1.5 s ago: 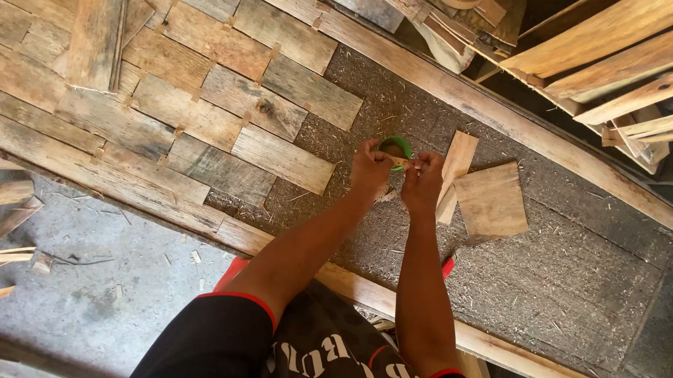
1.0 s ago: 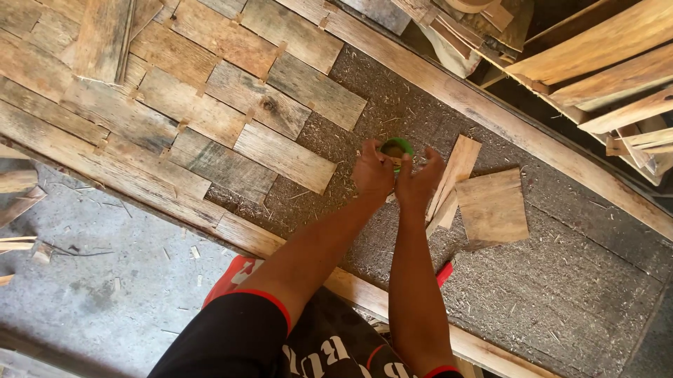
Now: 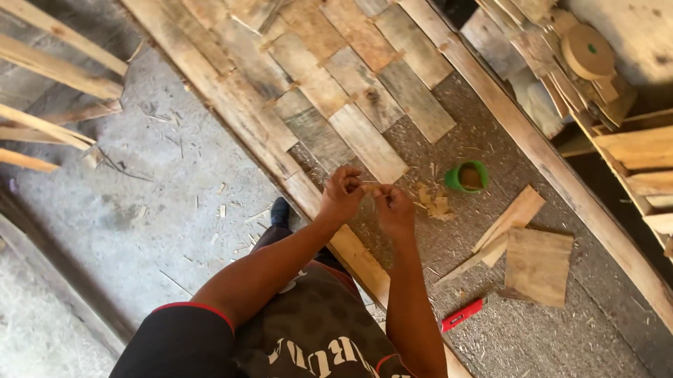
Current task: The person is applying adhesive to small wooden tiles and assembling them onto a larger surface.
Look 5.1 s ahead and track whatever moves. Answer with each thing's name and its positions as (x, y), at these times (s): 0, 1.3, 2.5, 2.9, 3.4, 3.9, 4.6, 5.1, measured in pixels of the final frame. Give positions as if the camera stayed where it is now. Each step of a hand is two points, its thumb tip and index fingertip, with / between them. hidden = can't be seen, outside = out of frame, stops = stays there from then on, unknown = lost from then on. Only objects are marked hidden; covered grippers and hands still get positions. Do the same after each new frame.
small strip of brown paper tape: (370, 185) (155, 142) (101, 15) (99, 18) (98, 16) hidden hidden hidden
left hand: (366, 187)/(359, 173) (145, 139)/(136, 139) (122, 43)/(89, 21) (117, 41)/(92, 21) (115, 38)/(88, 17) (107, 33)/(84, 14) (108, 29)/(79, 0) (124, 30)/(96, 5)
right hand: (377, 191)/(375, 191) (160, 137)/(163, 141) (96, 7)/(105, 9) (104, 12)/(114, 14) (103, 11)/(110, 11) (87, 3)/outside (102, 5)/outside (116, 7)/outside

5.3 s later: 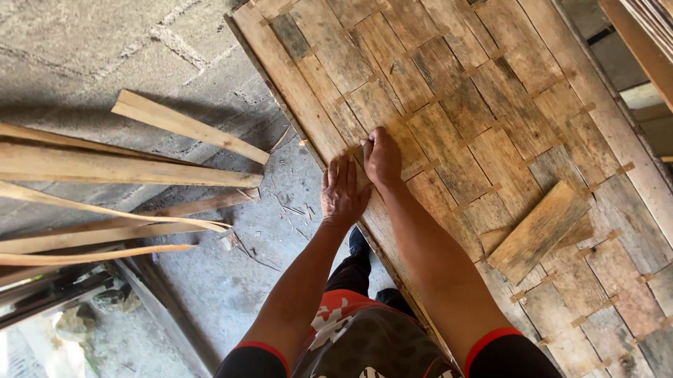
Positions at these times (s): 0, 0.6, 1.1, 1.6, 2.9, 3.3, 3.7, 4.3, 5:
left hand: (370, 187)/(349, 158) (352, 197)/(338, 176) (354, 253)/(348, 235) (391, 333)/(384, 325) outside outside outside outside outside
right hand: (362, 138)/(372, 137) (407, 189)/(406, 195) (435, 337)/(435, 332) outside outside outside outside outside outside

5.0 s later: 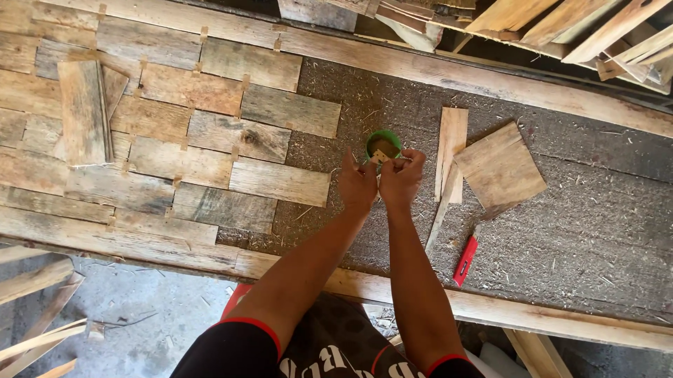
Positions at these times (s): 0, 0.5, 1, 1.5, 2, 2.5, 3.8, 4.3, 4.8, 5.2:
small strip of brown paper tape: (380, 156) (385, 159) (386, 160) (380, 160) (376, 160) (321, 175) outside outside outside outside
left hand: (372, 160)/(350, 146) (379, 152)/(350, 155) (379, 161)/(359, 139) (371, 161)/(353, 144) (370, 159)/(355, 145) (311, 179)/(295, 167) outside outside outside outside
right hand: (389, 160)/(404, 152) (394, 163)/(408, 158) (398, 163)/(409, 151) (401, 156)/(407, 146) (387, 154)/(395, 151) (330, 173)/(332, 172) outside outside outside outside

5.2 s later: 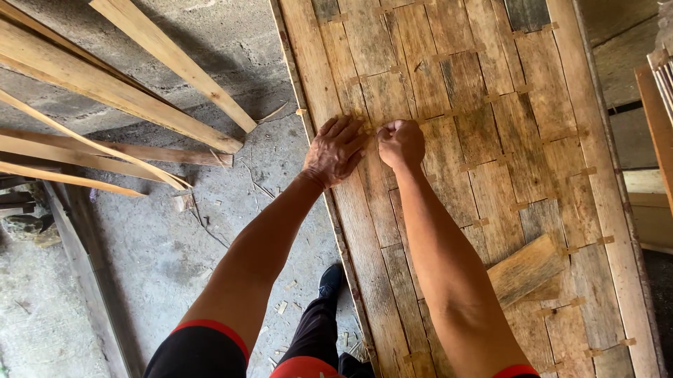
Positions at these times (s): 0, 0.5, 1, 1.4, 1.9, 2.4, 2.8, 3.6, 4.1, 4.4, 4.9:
left hand: (364, 153)/(368, 132) (363, 152)/(366, 133) (361, 152)/(364, 134) (359, 148)/(360, 125) (353, 142)/(361, 117) (346, 141)/(348, 114) (330, 170)/(325, 159) outside outside outside outside
right hand: (383, 133)/(385, 134) (385, 128)/(397, 125) (389, 122)/(402, 124) (378, 124)/(398, 126) (367, 138)/(402, 124) (383, 289)/(383, 289) outside outside outside outside outside

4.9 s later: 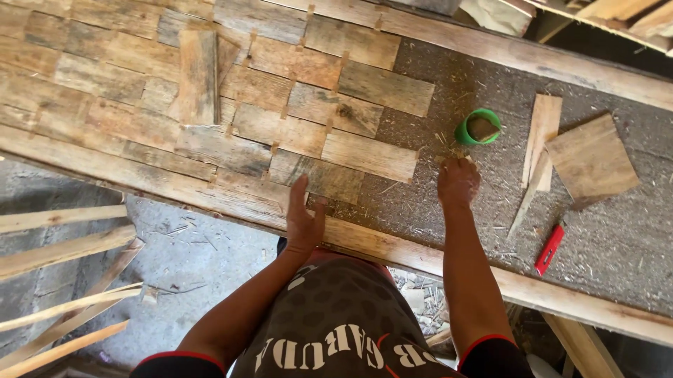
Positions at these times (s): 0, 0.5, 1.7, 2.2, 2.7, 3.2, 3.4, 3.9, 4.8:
small strip of brown paper tape: hidden (460, 178) (463, 185) (463, 158) (468, 137) (466, 131) (468, 130) (482, 131) (459, 130)
left hand: (320, 197)/(302, 174) (406, 199)/(399, 200) (459, 177)/(456, 184) (457, 155)/(455, 155) (463, 139)/(462, 137) (469, 128)/(439, 128) (470, 127)/(435, 127) (460, 118)/(440, 121) (458, 132)/(447, 117)
right hand: (441, 166)/(446, 165) (467, 175)/(471, 171) (473, 183)/(472, 184) (473, 163)/(474, 157) (477, 140)/(478, 139) (474, 135)/(492, 133) (475, 133)/(494, 132) (494, 134)/(512, 132) (471, 128)/(493, 124)

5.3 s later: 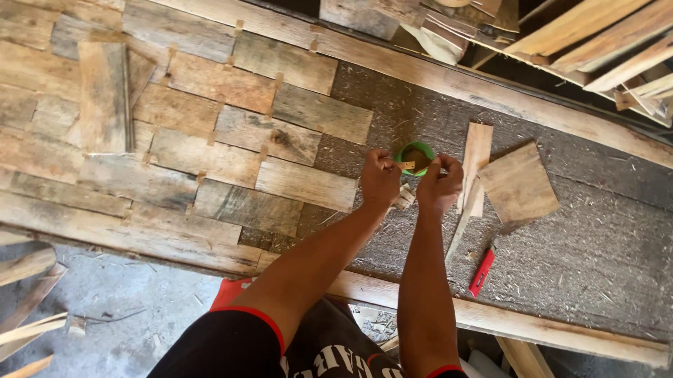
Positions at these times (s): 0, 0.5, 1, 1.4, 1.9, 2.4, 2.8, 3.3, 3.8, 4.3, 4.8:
small strip of brown paper tape: (407, 165) (301, 190) (155, 244) (64, 245) (28, 234) (14, 249) (17, 248) (13, 253) (6, 255) (5, 253) (22, 242)
left hand: (401, 165)/(388, 152) (296, 193)/(279, 185) (149, 247)/(138, 246) (68, 275)/(55, 277) (45, 268)/(9, 261) (42, 270)/(4, 264) (42, 271)/outside (43, 270)/(3, 260) (38, 270)/outside (37, 269)/(1, 257) (50, 264)/(13, 254)
right hand: (438, 159)/(441, 158) (306, 185)/(309, 189) (147, 238)/(154, 236) (54, 243)/(65, 240) (13, 233)/(23, 230) (10, 242)/(22, 235) (18, 239)/(27, 232) (7, 246)/(16, 226) outside/(3, 231) outside/(8, 231) (18, 226)/(22, 222)

